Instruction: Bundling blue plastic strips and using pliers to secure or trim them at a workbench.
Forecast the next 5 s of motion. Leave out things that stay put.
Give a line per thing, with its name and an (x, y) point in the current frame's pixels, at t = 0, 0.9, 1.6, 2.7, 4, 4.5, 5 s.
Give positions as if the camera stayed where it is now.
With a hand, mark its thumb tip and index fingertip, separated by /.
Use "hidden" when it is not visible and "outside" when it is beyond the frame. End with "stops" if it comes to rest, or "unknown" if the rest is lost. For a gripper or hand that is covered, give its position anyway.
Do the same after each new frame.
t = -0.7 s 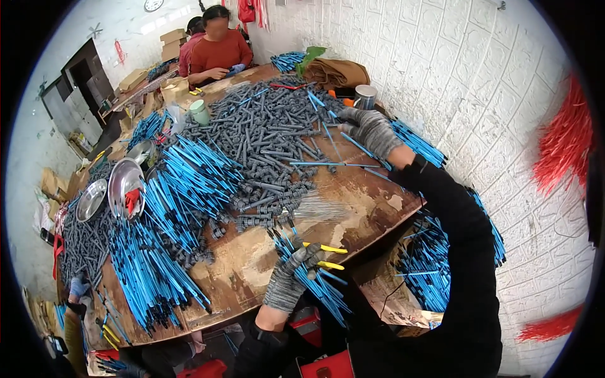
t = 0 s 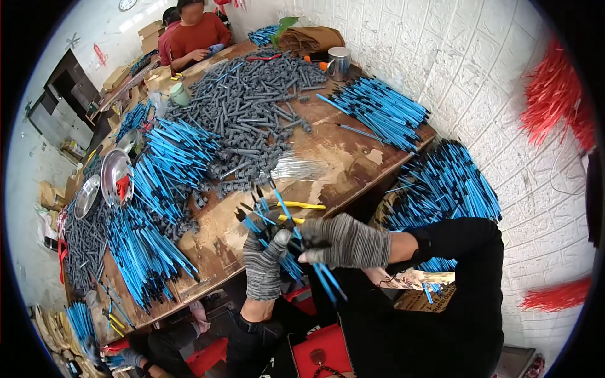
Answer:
bundle of blue plastic strips: (272, 241) (284, 243) (282, 250) (277, 248) (266, 267) (276, 256) (264, 287)
small bunch of blue plastic strips: hidden (337, 106) (347, 88) (320, 72) (306, 148) (295, 230) hidden
few loose blue plastic strips: hidden hidden (352, 155) (352, 155) (352, 155) (352, 155) (337, 154)
left hand: (280, 237)/(275, 217) (286, 236)/(291, 225) (274, 238)/(279, 226) (263, 230)/(264, 219) (251, 247)/(256, 237) (275, 241)/(268, 231) (252, 268)/(257, 267)
right hand: (308, 254)/(307, 241) (349, 112)/(352, 104) (351, 81)/(354, 82) (324, 57)/(319, 57) (328, 161)/(321, 155) (317, 239)/(312, 226) (344, 150)/(345, 146)

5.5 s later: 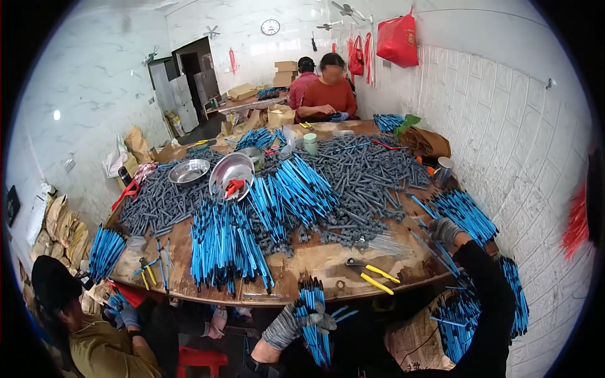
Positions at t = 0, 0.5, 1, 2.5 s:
bundle of blue plastic strips: (314, 321) (312, 299) (311, 340) (321, 308)
few loose blue plastic strips: (437, 246) (337, 306) hidden hidden
left hand: (319, 314)/(322, 303) (322, 299)/(315, 285) (320, 339)/(321, 324) (329, 299)/(332, 289)
right hand: (431, 235)/(433, 232) (340, 310)/(339, 297) (360, 299)/(363, 293) (386, 233)/(388, 229)

